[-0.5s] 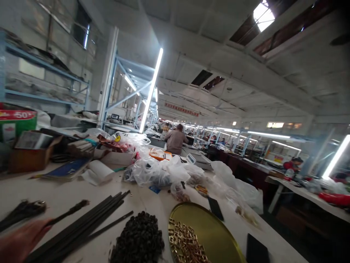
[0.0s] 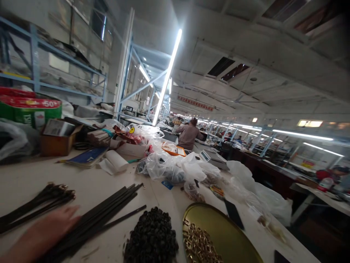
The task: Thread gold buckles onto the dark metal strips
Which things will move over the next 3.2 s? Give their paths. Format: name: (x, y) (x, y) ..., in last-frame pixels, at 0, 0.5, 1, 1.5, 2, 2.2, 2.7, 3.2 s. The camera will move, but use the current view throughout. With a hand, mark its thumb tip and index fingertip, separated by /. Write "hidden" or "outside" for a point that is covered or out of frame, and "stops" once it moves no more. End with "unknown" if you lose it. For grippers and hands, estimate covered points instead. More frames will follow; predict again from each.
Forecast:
bundle of dark strips: (93, 221) (112, 223) (117, 209) (108, 199) (116, 221) (118, 219) (110, 229) (110, 229)

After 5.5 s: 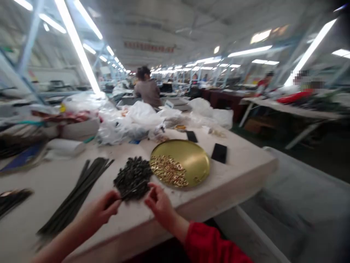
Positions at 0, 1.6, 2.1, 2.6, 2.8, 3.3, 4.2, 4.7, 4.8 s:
dark slotted strip: (127, 195) hidden hidden hidden (132, 233) (131, 236) (131, 256) (138, 235) (132, 237)
small black keeper loop: (149, 188) hidden hidden hidden (145, 225) (145, 230) (151, 215) (149, 210) (149, 208)

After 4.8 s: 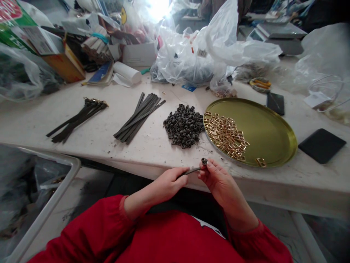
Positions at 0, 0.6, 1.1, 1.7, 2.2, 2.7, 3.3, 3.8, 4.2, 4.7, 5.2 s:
dark slotted strip: (180, 175) (180, 178) (176, 172) (182, 179) (191, 173) (183, 162) (191, 160) (186, 164) (182, 162) (180, 168) (177, 165)
small black keeper loop: (204, 161) (196, 163) (196, 164) (196, 175) hidden hidden hidden hidden hidden hidden hidden
gold buckle: hidden hidden hidden hidden hidden hidden (227, 151) (200, 165) (195, 165) (195, 166) (191, 163)
left hand: (185, 180)/(194, 176) (181, 177)/(184, 181) (177, 172)/(177, 179) (190, 177)/(188, 186) (191, 176)/(188, 184) (189, 161)/(188, 169) (198, 161)/(198, 168) (199, 161)/(194, 169) (194, 164)/(191, 167) (191, 167)/(190, 169) (188, 165)/(186, 168)
right hand: (208, 163)/(205, 163) (200, 162)/(198, 165) (199, 164)/(197, 169) (197, 177)/(196, 171) (199, 173)/(197, 171) (223, 147)/(221, 144) (229, 147)/(227, 153) (205, 170)/(201, 172) (198, 170)/(197, 161) (196, 166)/(192, 162) (192, 168)/(188, 166)

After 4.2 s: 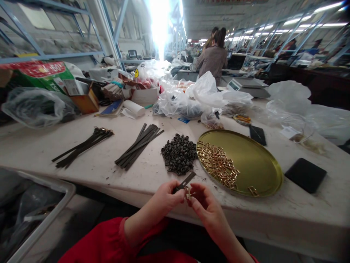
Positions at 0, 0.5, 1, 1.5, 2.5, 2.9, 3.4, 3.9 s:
dark slotted strip: (176, 190) (174, 196) (171, 193) (169, 190) (173, 203) (172, 202) (170, 204) (167, 207)
gold buckle: (188, 193) (187, 193) (184, 190) (191, 188) (183, 202) (183, 199) (181, 203) (180, 208)
left hand: (187, 192)/(185, 195) (184, 195)/(184, 197) (182, 192)/(180, 196) (174, 191)/(172, 202) (180, 204)/(181, 212) (182, 207)/(183, 207) (181, 204)/(179, 209) (180, 208)/(178, 213)
right hand: (191, 198)/(190, 189) (188, 194)/(184, 189) (185, 195)/(182, 194) (194, 188)/(190, 179) (186, 201)/(186, 195) (187, 197)/(186, 196) (186, 202)/(185, 204) (185, 215)/(180, 213)

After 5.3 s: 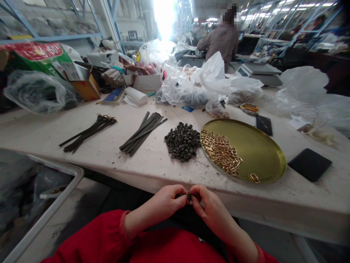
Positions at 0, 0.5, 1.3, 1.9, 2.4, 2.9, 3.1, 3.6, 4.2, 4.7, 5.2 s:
dark slotted strip: (178, 197) (179, 197) (190, 191) (183, 174) (181, 169) (180, 164) (182, 167) (183, 172) (178, 173) (176, 193) (180, 189)
small black keeper loop: hidden hidden hidden hidden hidden (197, 159) (194, 167) (193, 177) (194, 180) (190, 194) (190, 187)
left hand: (188, 198)/(189, 204) (188, 196)/(187, 200) (195, 195)/(201, 187) (188, 174)/(185, 182) (207, 149)/(207, 156) (187, 166)/(185, 171) (190, 166)/(190, 169) (191, 172)/(191, 175) (188, 175)/(187, 181) (184, 195)/(184, 201) (186, 189)/(186, 196)
right hand: (193, 198)/(190, 197) (191, 198)/(185, 192) (197, 186)/(192, 176) (204, 155)/(200, 153) (193, 153)/(195, 146) (200, 157)/(194, 158) (197, 167)/(196, 171) (193, 177)/(191, 179) (196, 179)/(196, 181) (190, 191)/(190, 194) (191, 190)/(187, 187)

